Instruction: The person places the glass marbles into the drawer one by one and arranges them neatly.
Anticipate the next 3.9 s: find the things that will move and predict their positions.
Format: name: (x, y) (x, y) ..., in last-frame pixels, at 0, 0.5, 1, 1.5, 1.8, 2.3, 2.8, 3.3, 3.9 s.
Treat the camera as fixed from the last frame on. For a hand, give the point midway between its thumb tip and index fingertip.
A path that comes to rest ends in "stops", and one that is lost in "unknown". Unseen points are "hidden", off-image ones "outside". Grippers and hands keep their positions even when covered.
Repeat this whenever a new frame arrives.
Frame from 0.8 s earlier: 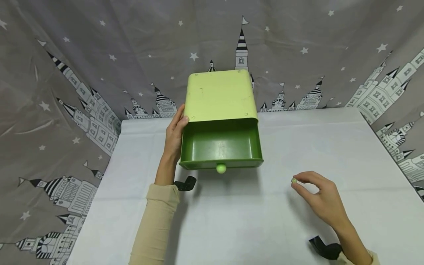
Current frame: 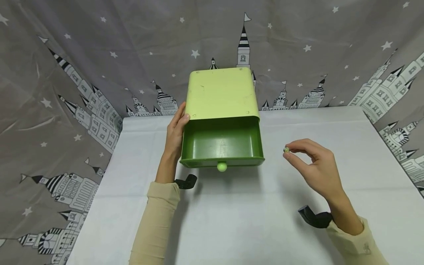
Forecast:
small glass marble: (286, 150) (258, 140) (234, 137) (228, 146) hidden hidden hidden hidden hidden
dark green drawer with round knob: (222, 144) (222, 144) (222, 144) (222, 144) (222, 144) (222, 144) (221, 144) (221, 134) (222, 127)
right hand: (277, 153) (248, 143) (225, 140) (219, 137) (221, 139) (229, 141) (239, 134) (239, 113) (235, 108)

